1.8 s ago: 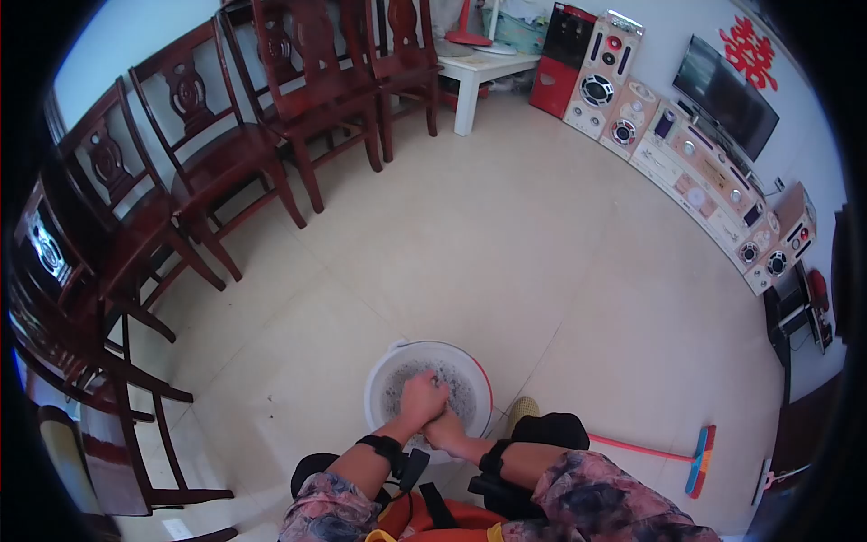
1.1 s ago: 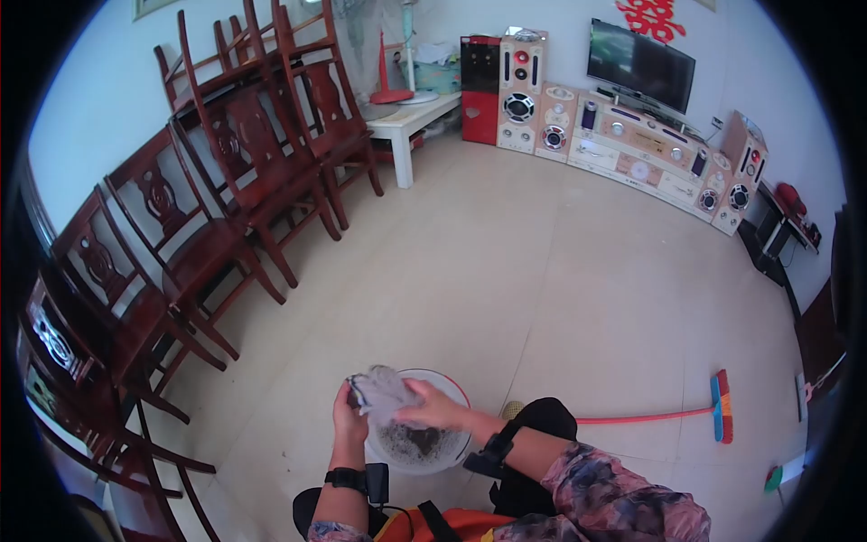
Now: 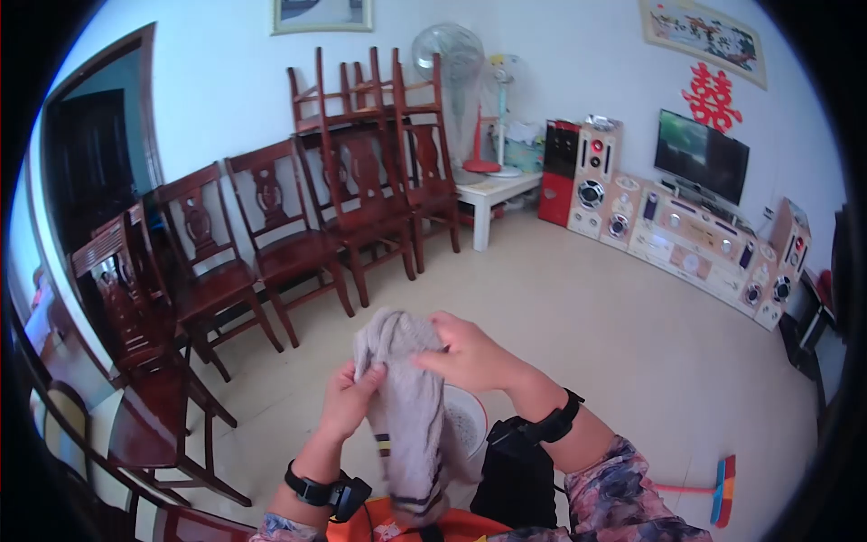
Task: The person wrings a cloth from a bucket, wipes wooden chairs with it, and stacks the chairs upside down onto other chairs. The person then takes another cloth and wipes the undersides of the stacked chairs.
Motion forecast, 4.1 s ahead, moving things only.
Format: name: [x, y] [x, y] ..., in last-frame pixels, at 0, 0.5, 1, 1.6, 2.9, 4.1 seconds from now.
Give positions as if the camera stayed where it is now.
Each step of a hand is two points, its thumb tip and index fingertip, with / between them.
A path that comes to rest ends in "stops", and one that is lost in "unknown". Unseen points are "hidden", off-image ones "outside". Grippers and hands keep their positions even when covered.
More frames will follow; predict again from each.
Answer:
grey cloth with dark and yellow stripes: [406, 400] [345, 376] [296, 411] [221, 413] outside outside
left hand: [384, 373]/[388, 360] [274, 383]/[278, 358] [211, 364]/[239, 348] [158, 447]/[134, 408] outside/[230, 537] outside
right hand: [419, 357]/[411, 342] [380, 335]/[366, 320] [355, 399]/[323, 368] [278, 348]/[262, 349] [188, 507]/[182, 496] [251, 541]/outside

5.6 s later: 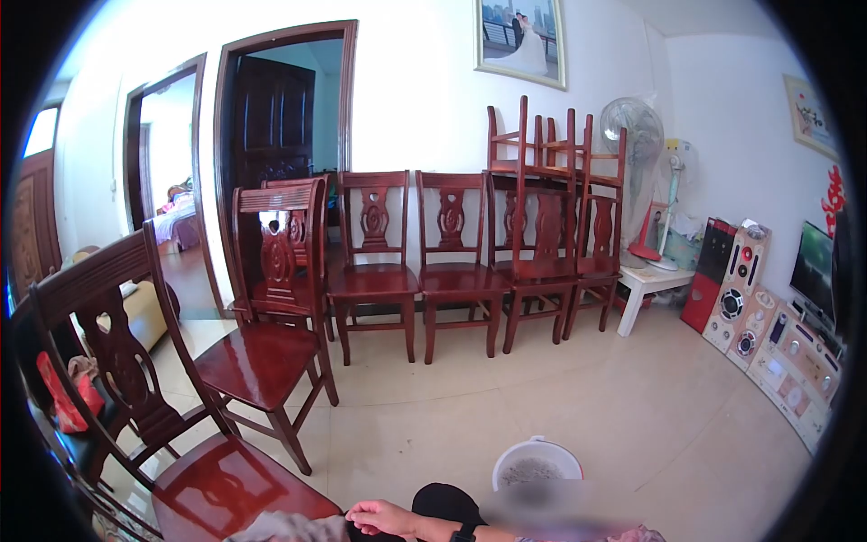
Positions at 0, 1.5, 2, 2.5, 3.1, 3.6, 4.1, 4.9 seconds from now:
grey cloth with dark and yellow stripes: hidden outside [299, 518] [270, 537] [277, 524] [281, 518] outside outside
dark red wooden chair: [217, 474] [217, 474] [217, 474] [217, 474] [217, 474] [217, 474] [202, 479] [198, 522]

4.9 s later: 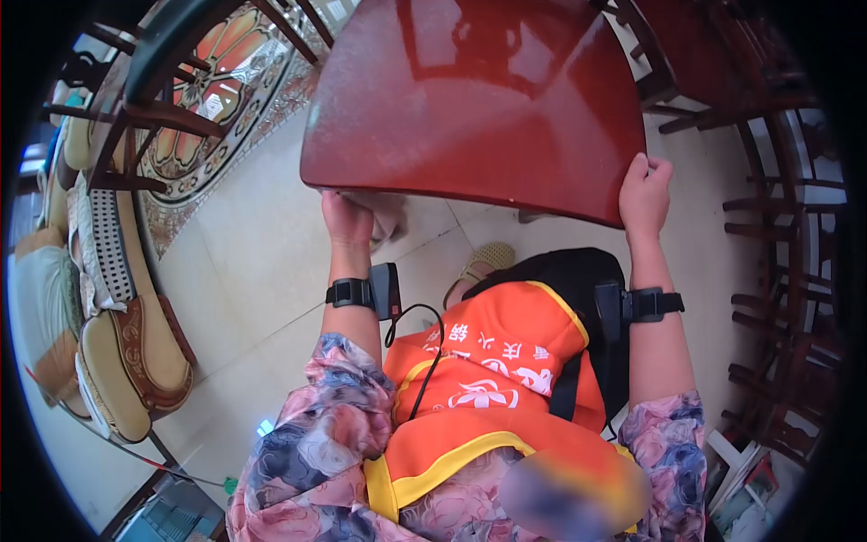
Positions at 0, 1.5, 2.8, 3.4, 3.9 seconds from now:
grey cloth with dark and yellow stripes: [383, 217] [446, 210] [481, 219] [390, 279] [420, 222]
dark red wooden chair: [474, 88] [513, 135] [515, 127] [514, 135] [513, 120]
left hand: [328, 176]/[347, 157] [435, 185]/[429, 181] [515, 204]/[508, 183] [382, 250]/[380, 223] [404, 190]/[385, 177]

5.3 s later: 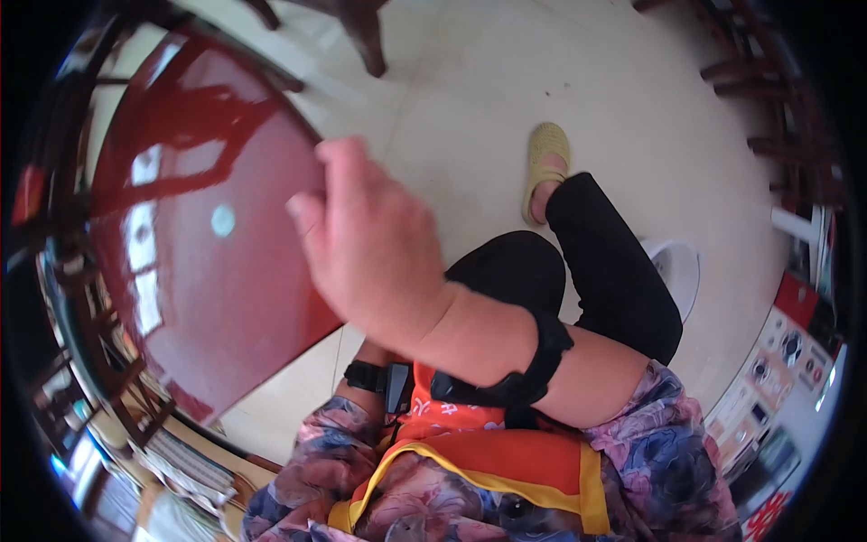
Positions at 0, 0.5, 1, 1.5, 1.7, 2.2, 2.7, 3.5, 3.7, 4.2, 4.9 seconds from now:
grey cloth with dark and yellow stripes: hidden [423, 225] [508, 298] [394, 180] [397, 164] [290, 106] [353, 169] [346, 169] [372, 177] [320, 200] [261, 230]
dark red wooden chair: [210, 217] [244, 181] [222, 354] [220, 192] [222, 161] [204, 164] [200, 160] [217, 159] [195, 171] [148, 206] [155, 321]
left hand: [408, 251]/[392, 235] [447, 214]/[461, 198] [505, 344]/[518, 283] [258, 281]/[216, 231] [252, 288]/[212, 229] [258, 304]/[209, 247] [258, 307]/[211, 242] [254, 291]/[211, 233] [256, 299]/[209, 237] [244, 293]/[204, 246] [277, 400]/[208, 368]
right hand: [306, 203]/[335, 159] [317, 207]/[345, 168] [575, 224]/[528, 185] [372, 202]/[383, 184] [384, 179]/[395, 180] [283, 144]/[274, 128] [335, 146]/[338, 140] [346, 192]/[336, 178] [328, 155]/[322, 171] [268, 101]/[240, 137] [244, 207]/[249, 188]

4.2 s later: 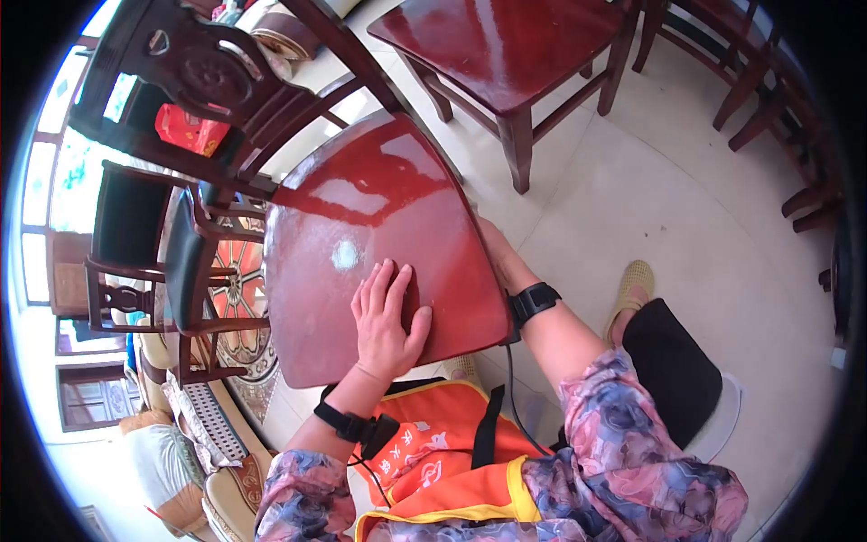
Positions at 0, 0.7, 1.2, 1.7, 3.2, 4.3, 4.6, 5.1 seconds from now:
grey cloth with dark and yellow stripes: [470, 276] [421, 279] [404, 239] [425, 275] [414, 238] [367, 233] [458, 362] [410, 304]
dark red wooden chair: [373, 230] [322, 295] [325, 295] [328, 294] [323, 292] [317, 283] [325, 283] [325, 283]
left hand: [410, 310]/[398, 272] [378, 393]/[343, 348] unknown
right hand: [459, 202]/[431, 214] [418, 260]/[422, 249] [405, 248]/[412, 231] [419, 260]/[441, 239] [399, 265]/[405, 239] [357, 191]/[349, 192] [480, 314]/[443, 304] [469, 246]/[436, 247]

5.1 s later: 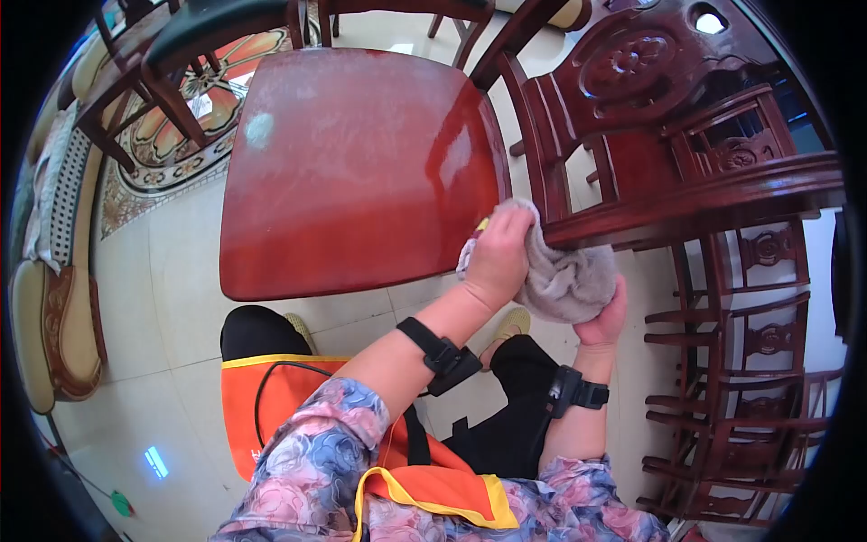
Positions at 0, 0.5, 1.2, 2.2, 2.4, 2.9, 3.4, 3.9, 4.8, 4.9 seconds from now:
grey cloth with dark and yellow stripes: [553, 271] [535, 277] [556, 274] [605, 334] [594, 270] [491, 286] [466, 292] [522, 227] hidden [632, 93]
dark red wooden chair: [386, 176] [386, 176] [386, 176] [386, 176] [391, 162] [391, 175] [431, 161] [363, 137] [272, 109] [277, 108]
left hand: [520, 232]/[521, 213] [498, 214]/[496, 212] [481, 146]/[489, 137] [580, 278]/[589, 254] [713, 214]/[689, 151] [662, 207]/[656, 194] [738, 253]/[711, 240] [670, 226]/[673, 218] [329, 369]/[269, 307] [332, 364]/[272, 305]
right hand: [611, 272]/[584, 253] [585, 254]/[559, 238] [612, 324]/[587, 282] [655, 308]/[646, 279] [657, 250]/[636, 214] [510, 277]/[489, 265] [465, 272]/[447, 274] [523, 222]/[504, 211] unknown

